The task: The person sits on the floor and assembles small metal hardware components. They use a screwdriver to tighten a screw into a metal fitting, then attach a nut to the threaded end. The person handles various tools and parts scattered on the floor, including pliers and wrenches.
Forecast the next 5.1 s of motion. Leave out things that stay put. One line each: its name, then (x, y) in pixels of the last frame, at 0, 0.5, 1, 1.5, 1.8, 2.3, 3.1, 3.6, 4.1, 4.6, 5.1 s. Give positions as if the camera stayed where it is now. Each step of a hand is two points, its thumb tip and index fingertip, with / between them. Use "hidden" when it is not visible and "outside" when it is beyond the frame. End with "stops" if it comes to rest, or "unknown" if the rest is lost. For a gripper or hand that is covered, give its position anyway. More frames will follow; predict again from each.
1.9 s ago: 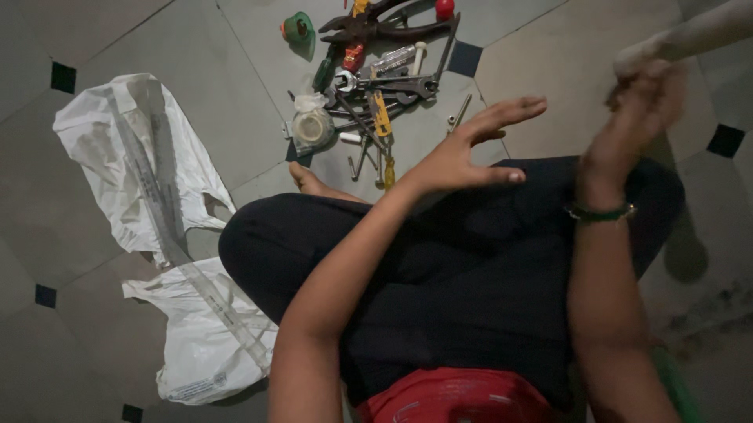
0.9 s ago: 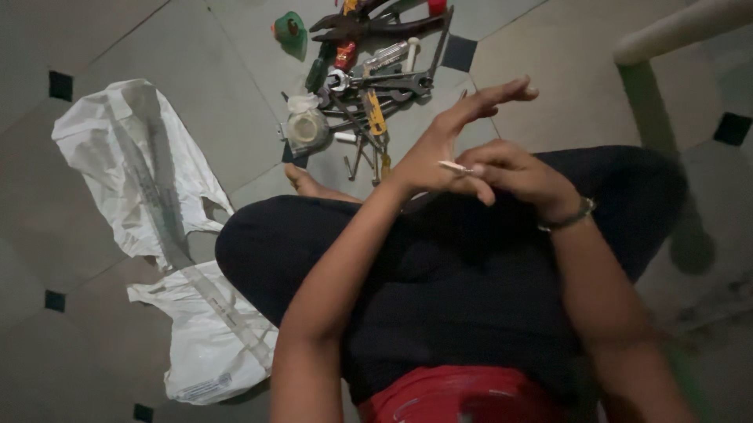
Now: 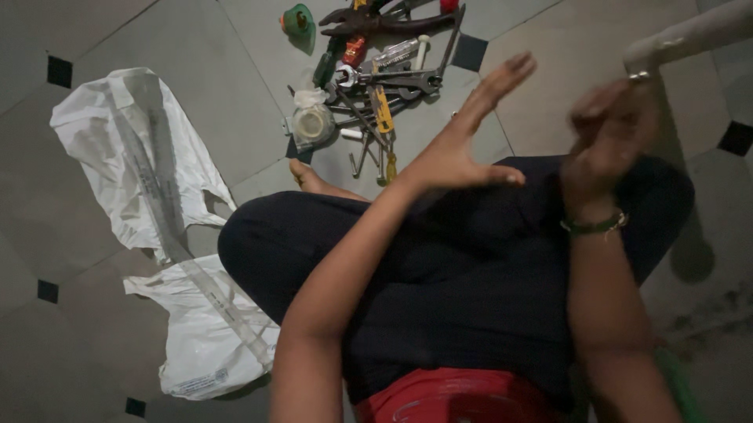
long steel bolt: (637, 78) (474, 181) (620, 33) (503, 165) (515, 210) (480, 188) (551, 59) (492, 116) (445, 161) (486, 103) (595, 146)
left hand: (521, 187)/(520, 72) (518, 210)/(529, 86) (536, 204)/(550, 107) (531, 195)/(514, 66) (524, 222)/(534, 83) (517, 226)/(544, 101) (520, 188)/(542, 98) (506, 145)/(510, 65) (412, 101)/(502, 59) (405, 94)/(509, 82) (432, 83)/(485, 59)
right hand: (612, 108)/(588, 118) (491, 189)/(491, 195) (606, 84)/(585, 97) (532, 170)/(531, 178) (528, 205)/(527, 222) (495, 185)/(480, 176) (553, 93)/(540, 103) (708, 98)/(686, 92) (458, 163)/(454, 164) (499, 106)/(498, 110) (597, 135)/(593, 121)

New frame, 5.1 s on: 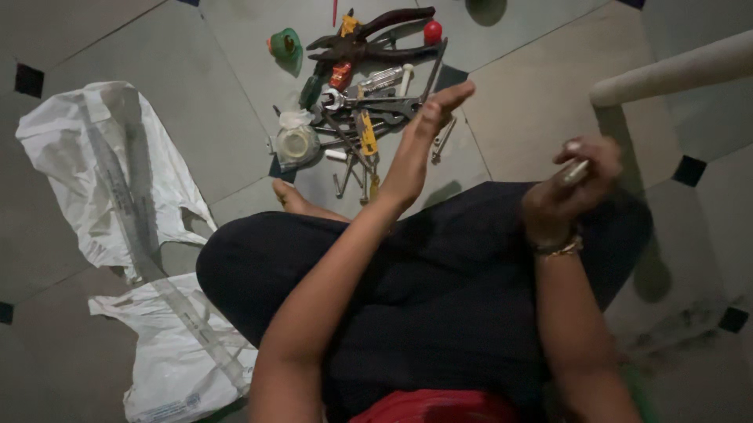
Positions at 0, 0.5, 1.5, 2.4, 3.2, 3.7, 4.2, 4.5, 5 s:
long steel bolt: (574, 173) (431, 188) (442, 172) (628, 85) (458, 159) (449, 165) (446, 159) (446, 159) (449, 133)
dark-handled pliers: (356, 47) (356, 47) (356, 47) hidden hidden (393, 45) (389, 38) (387, 34) (395, 39)
left hand: (424, 107)/(472, 85) (354, 124)/(484, 105) (359, 117)/(489, 112) (403, 93)/(427, 92) (417, 128)/(405, 105) (385, 38)/(391, 28) unknown
right hand: (576, 163)/(572, 149) (451, 179)/(465, 182) (473, 165)/(477, 170) (593, 129)/(594, 104) (473, 156)/(474, 149) (467, 156)/(465, 152) (465, 153)/(460, 150) (468, 150)/(460, 149) (459, 135)/(463, 123)

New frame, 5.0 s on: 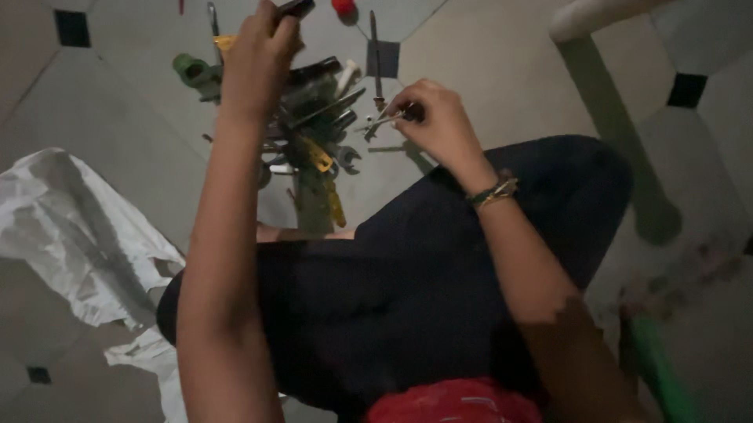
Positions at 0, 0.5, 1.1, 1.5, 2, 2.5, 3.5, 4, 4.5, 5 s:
long steel bolt: (382, 121) (371, 107) (359, 119) (364, 125) (390, 127) (407, 125) (409, 117) (451, 63) (451, 66) (451, 55)
second steel bolt: (383, 125) (383, 125) (383, 125) (383, 125) (383, 125) hidden hidden (392, 110) hidden hidden
dark-handled pliers: (292, 35) (244, 78) stops
left hand: (290, 45)/(287, 33) (342, 113)/(334, 97) (334, 129)/(331, 107) (339, 137)/(337, 116) (356, 163)/(312, 93) (384, 165)/(379, 123) (390, 175)/(376, 124) (368, 118)/(370, 105) (376, 133)/(380, 127) (373, 136)/(380, 127)
right hand: (393, 120)/(394, 107) (396, 106)/(398, 93) (388, 123)/(383, 114) (393, 124)/(390, 115) (414, 108)/(409, 136) (424, 109)/(418, 139) (426, 106)/(423, 139) (469, 86)/(450, 107) (445, 93)/(435, 79) (454, 71)/(451, 59)

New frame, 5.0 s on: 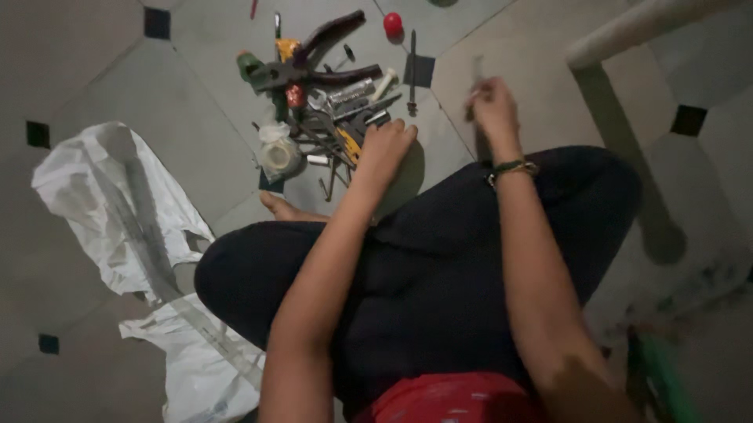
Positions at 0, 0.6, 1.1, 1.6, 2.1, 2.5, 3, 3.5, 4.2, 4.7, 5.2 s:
long steel bolt: (478, 78) (425, 98) (414, 101) (409, 99) (406, 92) (407, 94) (411, 95) (427, 109) (437, 118) (451, 130) (457, 123)
left hand: (403, 141)/(410, 134) (406, 136)/(412, 116) (407, 133)/(411, 112) (385, 104)/(386, 94) (384, 98)/(385, 85) (388, 99)/(387, 88) (390, 103)/(389, 89) (406, 119)/(404, 104) (416, 128)/(415, 114) (443, 143)/(440, 121) (455, 144)/(456, 117)
right hand: (480, 91)/(478, 82) (442, 109)/(438, 93) (429, 107)/(426, 100) (428, 108)/(422, 98) (430, 100)/(424, 85) (429, 98)/(427, 89) (433, 97)/(430, 96) (432, 111)/(430, 111) (435, 119)/(439, 120) (452, 137)/(446, 131) (481, 121)/(451, 127)

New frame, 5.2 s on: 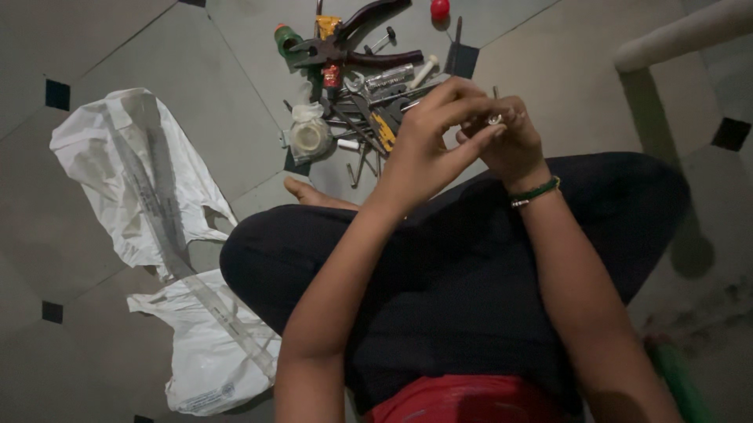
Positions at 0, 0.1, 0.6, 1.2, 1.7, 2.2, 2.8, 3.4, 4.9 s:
long steel bolt: (495, 113) (496, 113) (493, 102) (483, 113) (486, 113) (479, 110) (488, 107) (489, 115) (489, 115)
yellow utility knife: (382, 129) (382, 129) (382, 129) (382, 129) (382, 129) (382, 129) (382, 129) (348, 107) (363, 169)
dark open-end wrench: (402, 138) (402, 138) (402, 138) (402, 138) (402, 138) (402, 138) (402, 138) (354, 104) (342, 131)
left hand: (499, 134)/(503, 106) (498, 133)/(508, 104) (480, 111)/(481, 87) (487, 127)/(483, 101) (483, 127)/(486, 104) (482, 125)/(485, 99) (558, 209)/(578, 182) (565, 235)/(589, 215) (326, 146)/(316, 133)
right hand: (520, 112)/(486, 117) (518, 112)/(480, 116) (513, 99)/(493, 119) (501, 109)/(495, 142) (505, 105)/(494, 141) (499, 103)/(492, 140) (506, 65)/(471, 84) (386, 152)/(370, 144) (380, 172)/(366, 125)

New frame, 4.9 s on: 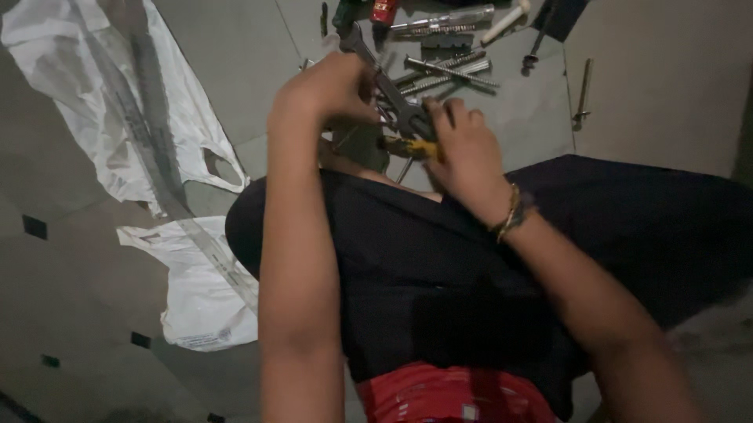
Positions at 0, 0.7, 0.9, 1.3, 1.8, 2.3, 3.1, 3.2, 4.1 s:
yellow utility knife: (409, 148) (421, 113) stops
yellow screwdriver: hidden (483, 93) (504, 90) stops
dark open-end wrench: (391, 92) (412, 55) stops
short steel bolt: hidden hidden hidden (407, 91) (714, 70) (643, 71) (615, 97) (614, 99) (606, 86)
left hand: (371, 118)/(359, 94) (358, 90)/(349, 74) (373, 80)/(365, 63) (406, 69)/(401, 48) (591, 125)/(583, 113) (627, 78)/(630, 54) (630, 76)/(620, 71) (630, 78)/(622, 73) (609, 49)/(606, 40)
right hand: (434, 162)/(431, 99) (457, 89)/(467, 46) (424, 132)/(406, 124) (468, 106)/(460, 95) (738, 60)/(747, 45) (672, 97)/(658, 65) (626, 111)/(633, 90) (631, 107)/(623, 92) (593, 98)/(614, 81)

